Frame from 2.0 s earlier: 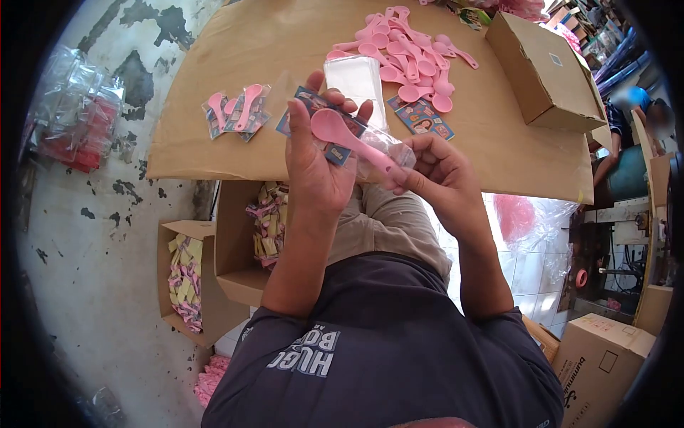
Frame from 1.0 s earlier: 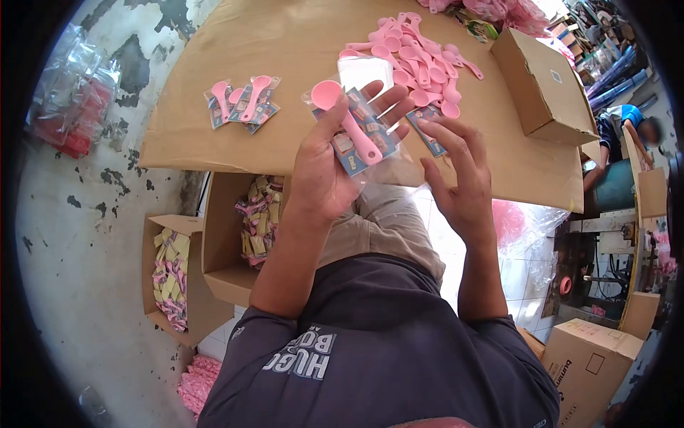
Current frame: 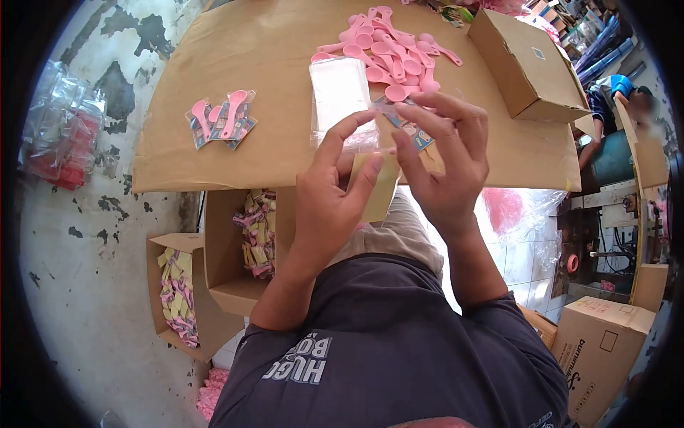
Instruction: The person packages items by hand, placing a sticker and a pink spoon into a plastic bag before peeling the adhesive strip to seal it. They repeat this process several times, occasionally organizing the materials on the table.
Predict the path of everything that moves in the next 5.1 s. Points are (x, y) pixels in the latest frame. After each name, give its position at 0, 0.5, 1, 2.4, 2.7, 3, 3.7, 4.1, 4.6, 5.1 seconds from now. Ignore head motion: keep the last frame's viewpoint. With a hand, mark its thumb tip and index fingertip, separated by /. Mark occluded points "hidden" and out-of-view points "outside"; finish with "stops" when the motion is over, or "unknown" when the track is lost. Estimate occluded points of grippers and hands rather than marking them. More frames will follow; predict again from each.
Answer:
blue sticker sheet: (376, 187) (382, 190) (374, 177) (377, 163) (241, 115) stops
clear plastic bag: (377, 177) (383, 176) (377, 173) (377, 164) (241, 111) (243, 117) stops
clear plastic bag: hidden hidden hidden hidden (341, 105) (334, 106) (332, 161) (326, 148) (309, 115) (332, 123)
blue sticker sheet: (411, 128) (411, 128) (411, 128) (411, 128) (411, 128) (411, 128) (411, 128) (415, 121) (419, 130) (370, 153)
left hand: (378, 154)/(369, 114) (386, 170)/(378, 118) (369, 146)/(372, 135) (369, 172)/(365, 139) (230, 125)/(230, 98) (245, 140)/(252, 119) (314, 132)/(329, 140) (311, 129)/(312, 120) (305, 113)/(312, 102) (339, 117)/(342, 101)
right hand: (402, 128)/(407, 108) (401, 118)/(404, 108) (488, 130)/(486, 134) (393, 157)/(410, 123) (390, 139)/(395, 128) (353, 129)/(356, 114) (382, 143)/(387, 138) (414, 125)/(440, 114) (436, 132)/(437, 133) (388, 157)/(384, 156)

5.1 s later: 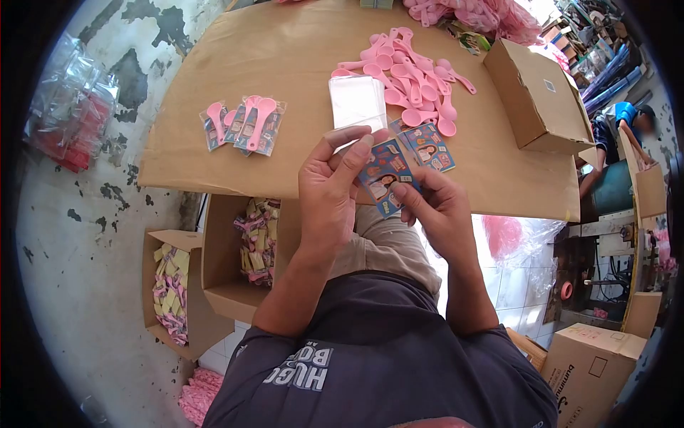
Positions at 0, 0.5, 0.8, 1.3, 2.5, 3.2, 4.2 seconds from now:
clear plastic bag: (355, 144) (390, 143) (368, 127) (359, 167) (261, 160) (344, 169) (410, 207)
blue sticker sheet: (387, 177) (386, 140) (380, 147) (352, 162) (248, 162) (329, 157) hidden
pink plastic spoon: (457, 76) (457, 76) (457, 76) (457, 76) (459, 87) (350, 167) (387, 184)
left hand: (362, 139)/(364, 123) (395, 153)/(394, 134) (392, 155)/(386, 124) (359, 143)/(369, 98) (217, 144)/(236, 114) (294, 130)/(337, 108) (321, 133)/(364, 120)
right hand: (403, 182)/(398, 180) (417, 169)/(419, 162) (414, 154)/(409, 151) (380, 175)/(399, 178) (473, 107)/(470, 98) (396, 200)/(393, 176) (402, 198)/(395, 182)

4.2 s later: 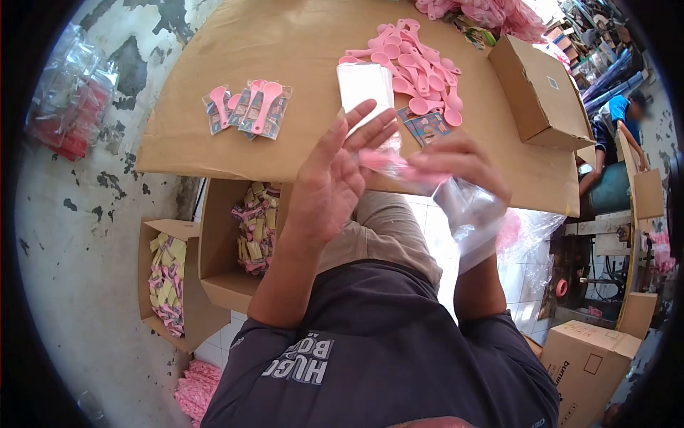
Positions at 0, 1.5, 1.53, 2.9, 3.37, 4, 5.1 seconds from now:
clear plastic bag: (427, 187) (396, 193) (394, 191) (397, 194) (384, 152) (285, 98) (285, 98)
blue sticker sheet: hidden (396, 197) (393, 194) (396, 192) (384, 152) (283, 103) (283, 103)
pink plastic spoon: (401, 166) hidden hidden (395, 230) (345, 164) (287, 92) (287, 92)
left hand: (336, 112)/(376, 103) (408, 169)/(400, 135) (405, 165)/(398, 137) (367, 157)/(374, 149) (375, 164)/(372, 130) (243, 127)/(243, 100) (341, 103)/(333, 106)
right hand: (416, 181)/(411, 163) (504, 112)/(514, 104) (511, 116)/(520, 109) (439, 162)/(433, 167) (414, 164)/(428, 134) (479, 257)/(469, 250) (418, 199)/(395, 195)

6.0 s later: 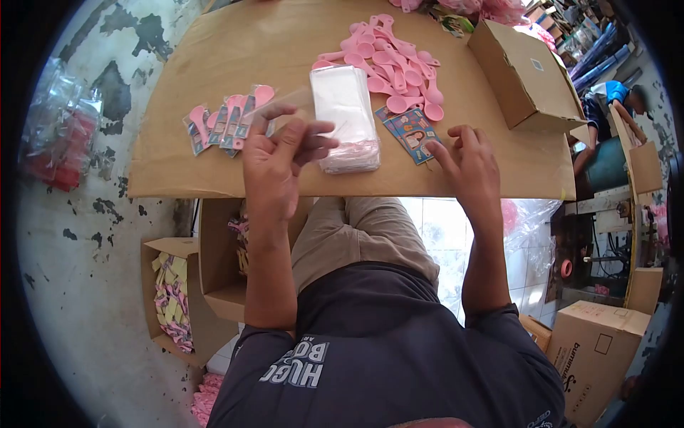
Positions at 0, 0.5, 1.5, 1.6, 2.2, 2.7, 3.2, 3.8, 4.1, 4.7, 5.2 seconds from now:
clear plastic bag: (299, 118) (301, 129) (338, 133) (336, 134) (364, 131) (380, 169) (297, 152) (292, 156) (267, 148) (342, 155) (353, 153)
blue sticker sheet: (415, 135) (428, 125) (387, 161) (386, 166) (381, 141) (363, 164) (287, 146) (270, 147) (256, 146) (325, 150) (349, 152)
pink plastic spoon: hidden hidden hidden hidden hidden (434, 90) (434, 90) (442, 89) (467, 92) (343, 158) (344, 139)
left hand: (297, 114)/(297, 105) (322, 124)/(328, 114) (352, 131)/(352, 118) (362, 136)/(362, 124) (407, 152)/(399, 117) (358, 134)/(341, 78) (266, 113)/(282, 93) (239, 121)/(258, 97) (224, 129)/(239, 103) (291, 123)/(324, 97) (339, 126)/(359, 104)
right hand: (435, 141)/(452, 136) (437, 128)/(451, 132) (403, 159)/(398, 160) (395, 164)/(394, 167) (405, 147)/(402, 140) (382, 171)/(397, 177) (396, 173)/(405, 169) (457, 88)/(445, 77) (473, 113)/(470, 106) (388, 188)/(384, 163) (392, 197)/(398, 175)

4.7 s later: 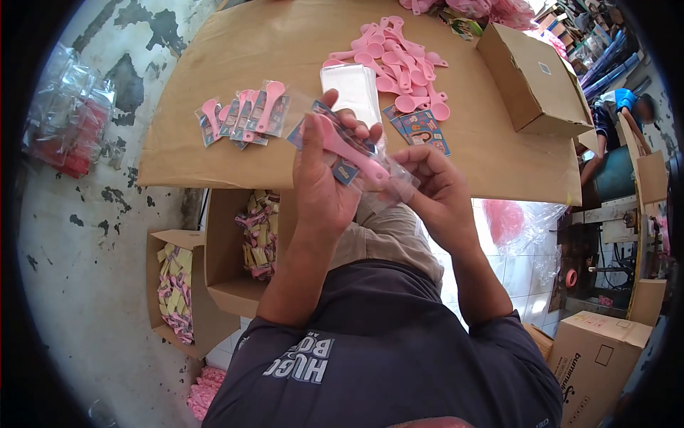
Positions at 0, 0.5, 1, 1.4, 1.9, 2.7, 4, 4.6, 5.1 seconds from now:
clear plastic bag: (347, 148) (354, 147) (366, 160) (389, 166) (392, 177) (383, 172) (386, 175) (267, 111) (267, 111)
blue sticker sheet: (331, 142) (351, 146) (366, 162) (389, 171) (391, 184) (381, 176) (386, 176) (269, 117) (269, 117)
pink plastic spoon: (347, 150) (348, 132) (363, 146) (378, 205) (374, 206) (369, 207) (388, 210) (266, 107) (266, 107)
left hand: (298, 115)/(332, 92) (345, 119)/(365, 99) (353, 121)/(396, 113) (394, 145)/(399, 121) (402, 164)/(395, 115) (381, 152)/(384, 139) (380, 163)/(376, 138) (243, 119)/(247, 95) (280, 124)/(281, 114)
right hand: (391, 181)/(388, 157) (395, 190)/(400, 168) (390, 176)/(375, 153) (402, 157)/(419, 110) (421, 130)/(423, 111) (497, 142)/(498, 141) (402, 158)/(407, 135) (400, 143)/(407, 128) (364, 130)/(365, 121)

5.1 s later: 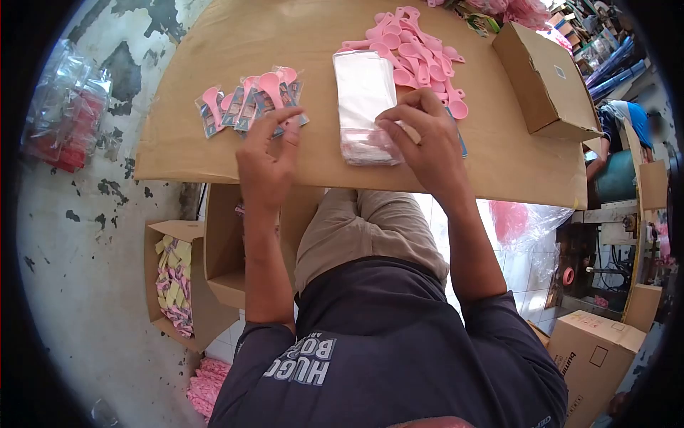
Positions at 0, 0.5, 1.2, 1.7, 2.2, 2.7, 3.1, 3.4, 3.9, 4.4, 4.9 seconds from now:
clear plastic bag: (367, 109) (338, 128) (357, 122) (364, 133) (396, 133) (393, 204) (409, 203) (390, 167) (323, 154) (318, 146) (336, 139)
blue sticker sheet: (434, 122) (434, 122) (454, 120) (409, 152) (395, 134) (382, 181) (398, 182) (375, 150) (296, 141) (294, 139) (314, 127)
pink plastic spoon: hidden hidden (457, 99) (457, 99) (457, 99) (457, 99) (457, 99) (457, 99) (460, 102) (481, 101) (401, 180)
left hand: (293, 116)/(294, 106) (343, 114)/(357, 113) (346, 111)/(354, 98) (368, 121)/(373, 97) (408, 147)/(410, 134) (375, 160)/(345, 76) (416, 175)/(430, 116) (385, 121)/(397, 96) (273, 107)/(293, 83) (269, 109)/(289, 87) (277, 106)/(302, 75)
right hand: (384, 126)/(385, 116) (423, 135)/(432, 125) (479, 129)/(481, 126) (430, 161)/(423, 155) (434, 161)/(434, 151) (411, 193)/(406, 188) (420, 198)/(433, 204) (421, 202)/(431, 189) (470, 87)/(458, 77) (493, 109)/(494, 103) (422, 196)/(416, 184)

